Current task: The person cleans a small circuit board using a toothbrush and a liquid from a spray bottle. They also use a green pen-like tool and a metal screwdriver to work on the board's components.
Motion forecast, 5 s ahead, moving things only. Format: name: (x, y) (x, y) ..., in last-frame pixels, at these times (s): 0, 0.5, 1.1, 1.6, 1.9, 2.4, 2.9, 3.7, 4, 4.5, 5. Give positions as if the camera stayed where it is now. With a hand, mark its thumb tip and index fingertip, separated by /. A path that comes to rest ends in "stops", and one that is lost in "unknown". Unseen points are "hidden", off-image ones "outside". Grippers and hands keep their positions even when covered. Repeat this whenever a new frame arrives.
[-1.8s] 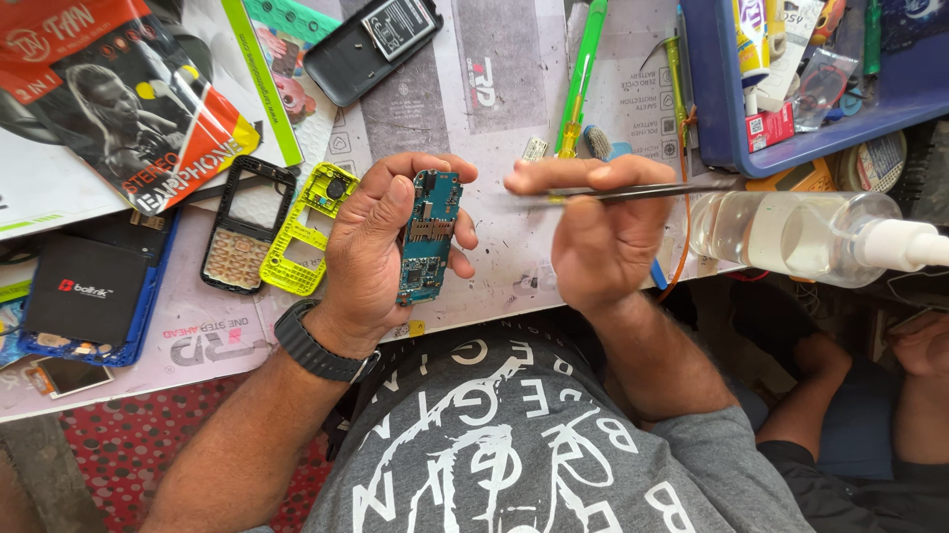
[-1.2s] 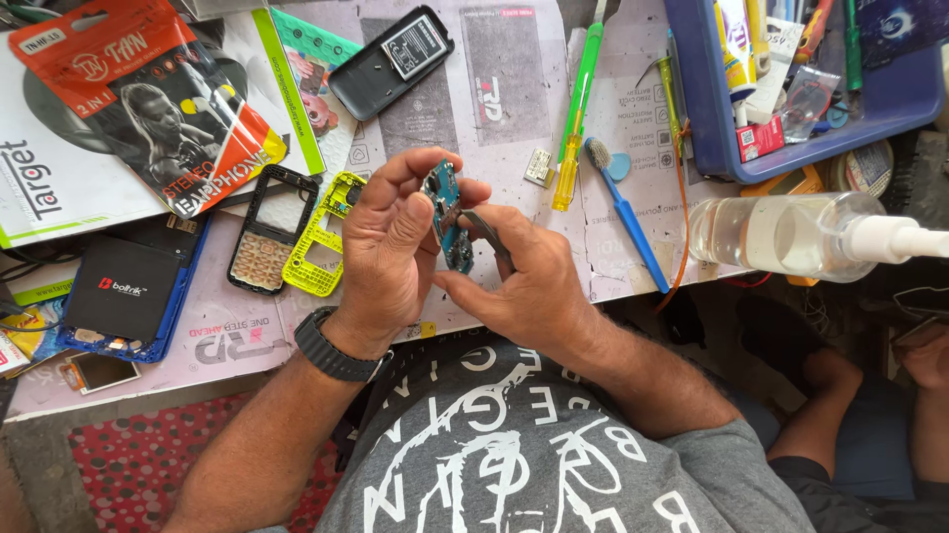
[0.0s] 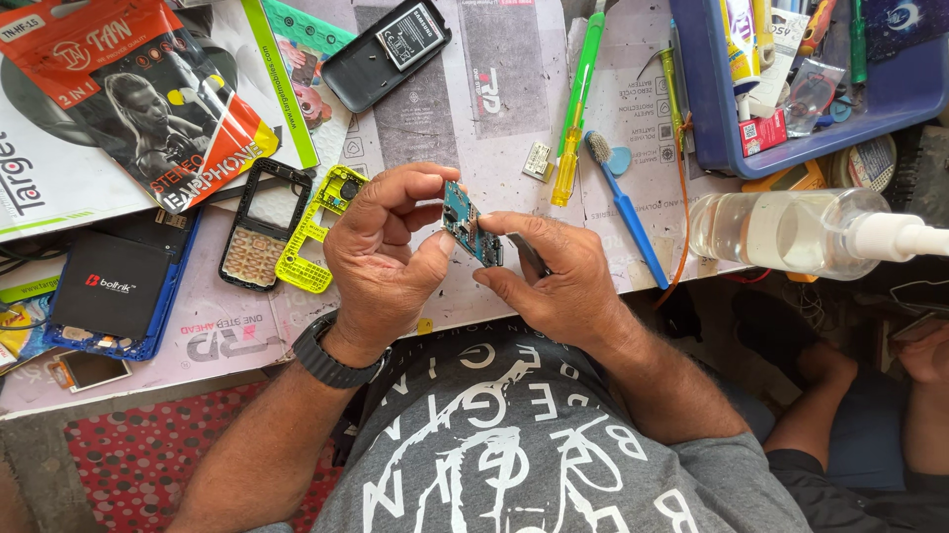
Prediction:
small teal circuit board: (470, 225) (467, 228) (474, 236) (472, 241) (482, 240) (489, 243) (500, 237) (485, 241) stops
long metal tweezers: (528, 255) (524, 255) (538, 258) (557, 259) (544, 268) (549, 270) (539, 259) (507, 184) (511, 182) (514, 193) (523, 234)
left hand: (448, 237)/(432, 182) (440, 242)/(433, 184) (456, 259)/(454, 181) (442, 253)/(454, 177) (453, 258)/(466, 179) (452, 258)/(468, 183) (454, 210)/(457, 195) (452, 207)/(453, 208) (454, 210)/(453, 211) (462, 216)/(455, 217) (476, 235)/(467, 233)
right hand: (482, 278)/(485, 218) (478, 277)/(482, 218) (487, 283)/(494, 225) (489, 305)/(505, 223) (486, 293)/(504, 231) (493, 290)/(514, 230) (498, 267)/(520, 216) (480, 208)/(478, 200) (485, 210)/(481, 200) (490, 210)/(486, 204) (502, 220)/(501, 215)

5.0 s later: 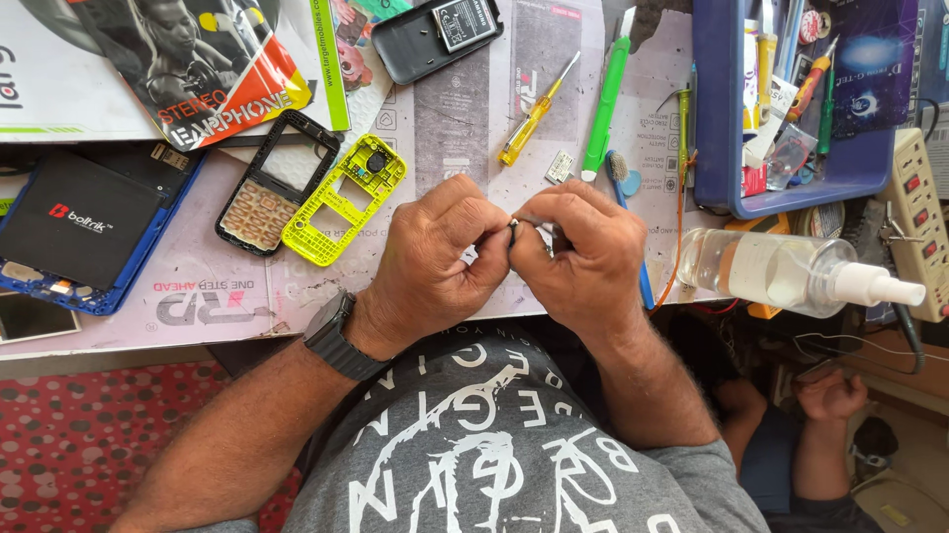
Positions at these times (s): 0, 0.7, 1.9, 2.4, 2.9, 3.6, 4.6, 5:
small teal circuit board: (513, 237) (521, 244) (521, 253) (522, 256) (521, 262) (508, 245) (506, 219) (502, 217)
long metal tweezers: (546, 237) (540, 249) (544, 256) (544, 262) (559, 251) (584, 226) (565, 245) (557, 242)
left hand: (503, 230)/(500, 226) (511, 247)/(509, 237) (513, 246)/(508, 239) (518, 249)/(513, 241) (518, 247)/(515, 233) (486, 210)/(484, 208) (497, 225)/(495, 158) (494, 222)/(496, 157)
right hand: (525, 220)/(527, 215) (532, 238)/(531, 226) (533, 242)/(532, 228) (532, 246)/(531, 232) (537, 242)/(533, 233) (534, 250)/(544, 206) (511, 279)/(503, 206) (510, 280)/(497, 210)

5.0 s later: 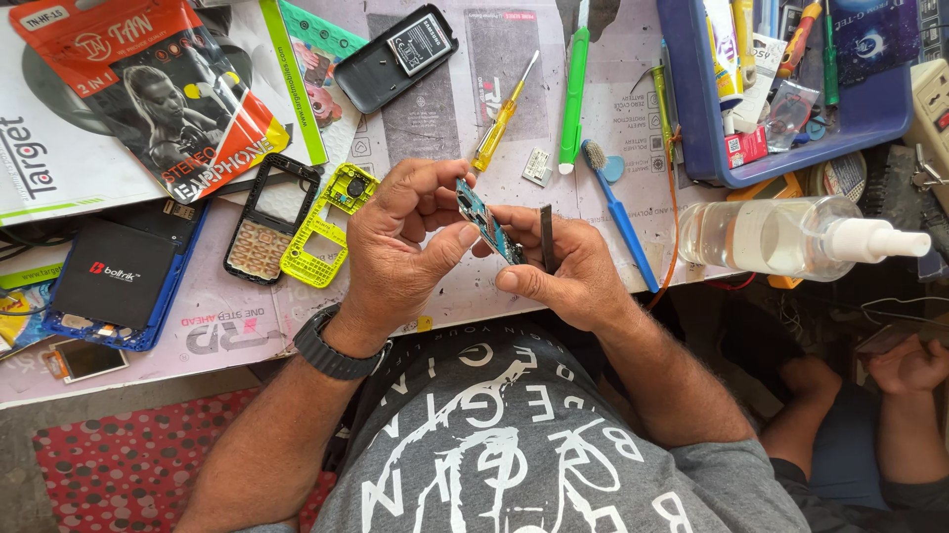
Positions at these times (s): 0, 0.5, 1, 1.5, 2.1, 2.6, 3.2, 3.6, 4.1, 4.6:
small teal circuit board: (486, 224) (485, 221) (493, 210) (478, 216) (493, 242) (488, 241) stops
long metal tweezers: (547, 240) (552, 237) (590, 232) (610, 216) (634, 198) (585, 229) (571, 229) (572, 230) (568, 233) (588, 229)
left hand: (476, 230)/(468, 169) (473, 236)/(469, 163) (467, 223)/(475, 168) (456, 224)/(454, 150) (488, 246)/(496, 181) (470, 214)/(496, 178) (469, 211)/(495, 184) (468, 212)/(496, 185) (472, 216)/(494, 187) (464, 218)/(486, 183)
right hand: (503, 283)/(488, 216) (496, 281)/(488, 211) (553, 231)/(533, 215) (544, 255)/(540, 215) (651, 202)/(581, 202) (546, 232)/(567, 207) (534, 231)/(551, 208) (533, 231)/(553, 208) (526, 231)/(546, 211) (542, 230)/(566, 205)

